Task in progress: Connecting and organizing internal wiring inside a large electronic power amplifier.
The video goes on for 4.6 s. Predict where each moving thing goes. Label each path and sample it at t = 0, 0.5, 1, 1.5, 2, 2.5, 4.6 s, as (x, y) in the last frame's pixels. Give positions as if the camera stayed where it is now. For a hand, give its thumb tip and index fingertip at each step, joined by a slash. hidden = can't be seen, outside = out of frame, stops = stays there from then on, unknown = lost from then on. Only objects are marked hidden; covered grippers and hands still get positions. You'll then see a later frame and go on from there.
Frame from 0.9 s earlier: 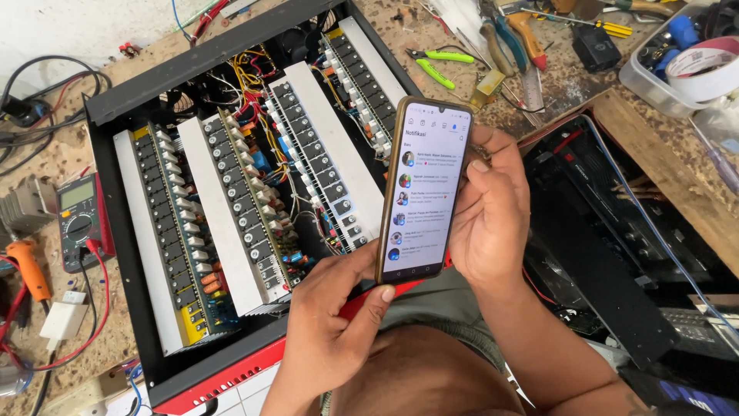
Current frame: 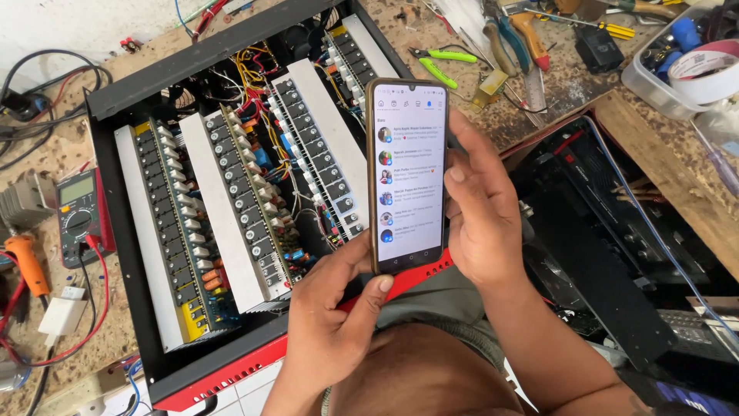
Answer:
smartphone in a brownish case: (408, 177) (396, 174) (398, 174) (400, 173) (405, 176) (466, 156) outside
left hand: (385, 279)/(376, 228) (387, 278)/(371, 228) (389, 278)/(372, 227) (391, 280)/(371, 231) (390, 283)/(372, 234) (397, 281)/(377, 236) (380, 264)/(373, 246)
right hand: (453, 175)/(454, 118) (419, 229)/(439, 118) (406, 259)/(440, 120) (406, 258)/(441, 120) (412, 266)/(441, 120) (433, 247)/(455, 116) outside

